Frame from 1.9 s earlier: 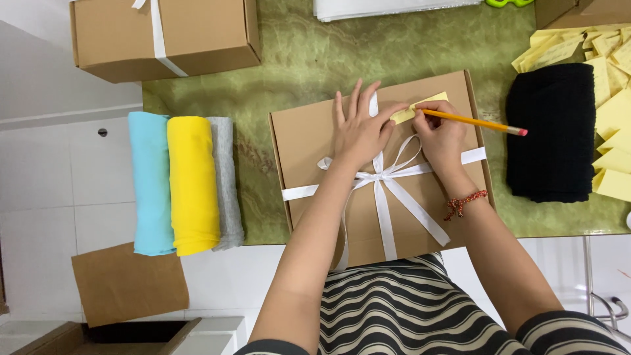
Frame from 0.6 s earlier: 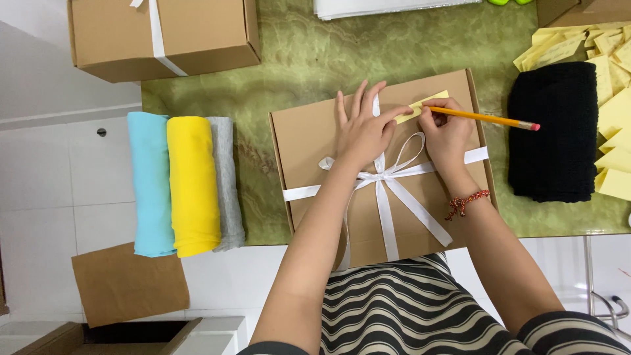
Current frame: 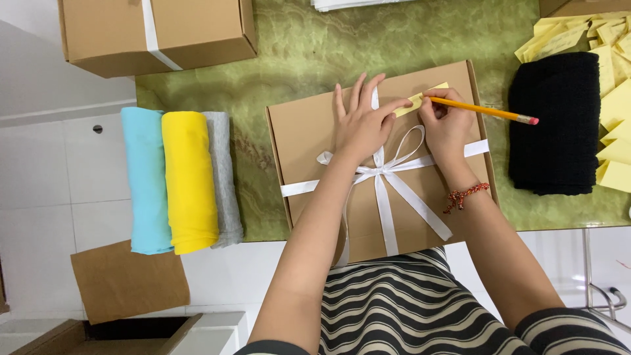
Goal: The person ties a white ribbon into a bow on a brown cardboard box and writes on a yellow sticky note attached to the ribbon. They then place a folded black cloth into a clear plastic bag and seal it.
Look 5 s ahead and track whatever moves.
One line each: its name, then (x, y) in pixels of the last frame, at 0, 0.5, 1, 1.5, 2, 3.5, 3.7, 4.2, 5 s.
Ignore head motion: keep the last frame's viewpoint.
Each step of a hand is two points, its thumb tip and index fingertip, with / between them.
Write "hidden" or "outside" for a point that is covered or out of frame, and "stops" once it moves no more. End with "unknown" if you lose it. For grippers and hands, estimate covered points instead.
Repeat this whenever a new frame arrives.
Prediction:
orange pencil with pink eraser: (481, 108) (496, 105) (490, 107) (496, 105) (497, 105) (499, 109) (503, 106) (509, 107) (458, 118)
right hand: (426, 99)/(424, 95) (429, 100)/(430, 94) (430, 100)/(428, 94) (436, 99)/(433, 95) (438, 99)/(435, 94) (446, 94)/(444, 89) (449, 95)/(445, 90) (449, 91)/(448, 86) (405, 114)/(404, 109)

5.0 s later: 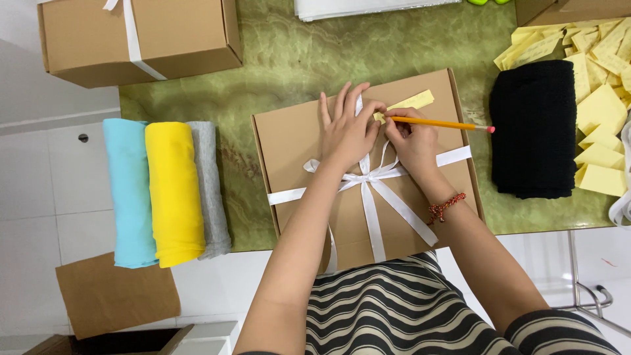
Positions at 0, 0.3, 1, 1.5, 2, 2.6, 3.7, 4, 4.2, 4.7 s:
orange pencil with pink eraser: (440, 123) (438, 123) (447, 119) (482, 120) (452, 116) (452, 117) (457, 113) stops
right hand: (389, 120)/(387, 115) (388, 121)/(385, 117) (394, 119)/(391, 116) (419, 111)/(418, 106) (397, 119)/(395, 114) (398, 118)/(395, 114) (403, 116)/(399, 113) stops

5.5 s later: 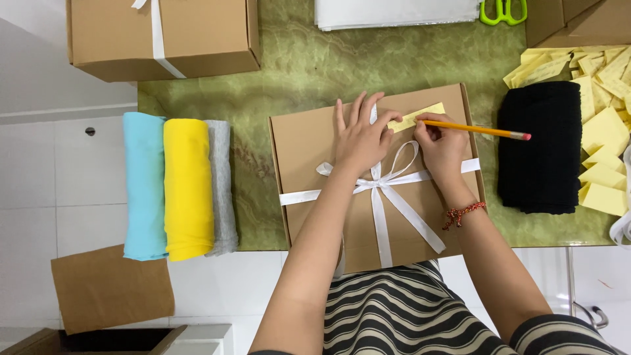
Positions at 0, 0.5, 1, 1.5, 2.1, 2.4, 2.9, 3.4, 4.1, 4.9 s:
orange pencil with pink eraser: (474, 129) (480, 124) (481, 124) (482, 125) (492, 120) (488, 122) (497, 118) (497, 117) (527, 109) (583, 145)
right hand: (420, 124)/(418, 120) (425, 123)/(422, 120) (426, 122)/(424, 119) (429, 121)/(427, 119) (434, 119)/(431, 115) (432, 119)/(429, 116) (438, 118)/(436, 114) (439, 116)/(436, 113) (459, 109)/(452, 109) (578, 164)/(590, 162)

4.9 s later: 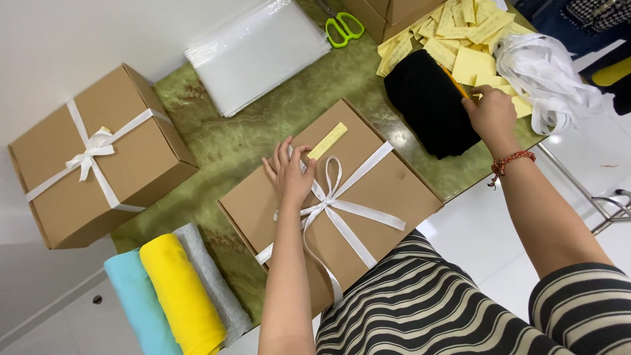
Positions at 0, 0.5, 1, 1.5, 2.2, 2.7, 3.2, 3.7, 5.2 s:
orange pencil with pink eraser: (457, 86) (464, 100) stops
folded yellow sticky note: (327, 142) (315, 148) (301, 156) (301, 187) (301, 208) (301, 213) (305, 214) (298, 231) (282, 204)
left hand: (312, 162)/(310, 153) (311, 164)/(303, 148) (305, 164)/(280, 143) (297, 185)/(281, 158) (297, 185)/(279, 160) (262, 218)/(256, 212) (318, 219)/(310, 213) (309, 221)/(304, 218) (266, 247)/(240, 240)
right hand: (464, 100)/(472, 93) (345, 130)/(348, 125) (337, 132)/(342, 125) (327, 152)/(328, 143) (326, 168)/(325, 161) (330, 165)/(326, 160) (325, 168)/(321, 162) (323, 174)/(320, 168) (357, 133)/(360, 130)

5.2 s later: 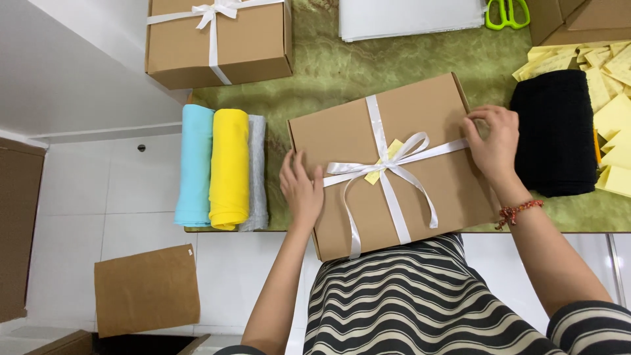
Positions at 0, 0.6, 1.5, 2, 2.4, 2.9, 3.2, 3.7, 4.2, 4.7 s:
brown cardboard box with long-tailed white ribbon bow: (390, 165) (391, 137) (394, 140) (392, 116) (312, 15) outside outside stops
left hand: (318, 171)/(301, 151) (315, 133)/(301, 124) (313, 133)/(311, 142) (301, 127)/(303, 130) (184, 88)/(212, 83) (102, 55)/(125, 77) (122, 56)/(128, 72) (145, 50)/(160, 71) (298, 116)/(298, 107) (361, 173)/(353, 151)
right hand: (463, 116)/(467, 116) (488, 121)/(486, 130) (489, 155)/(486, 163) (491, 129)/(484, 128) (430, 31)/(420, 36) outside (284, 4)/(293, 7) (308, 17)/(312, 21) (375, 123)/(379, 105) (433, 156)/(439, 134)

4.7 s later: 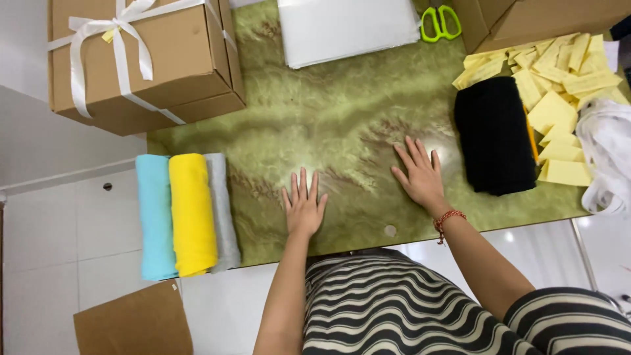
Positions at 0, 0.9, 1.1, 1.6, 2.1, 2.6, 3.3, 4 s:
clear plastic bag: hidden hidden hidden (350, 23) (350, 25) (350, 72) (354, 134) (358, 113)
left hand: (326, 195)/(316, 173) (335, 164)/(316, 141) (328, 142)/(314, 121) (307, 69)/(283, 59) (302, 74)/(289, 69) (295, 114)/(292, 115) (320, 188)/(314, 199) (315, 156)/(329, 170)
right hand: (392, 169)/(395, 146) (399, 129)/(408, 108) (398, 107)/(408, 86) (416, 39)/(420, 39) (411, 49)/(417, 44) (417, 97)/(423, 84) (437, 131)/(431, 129) (433, 122)/(433, 120)

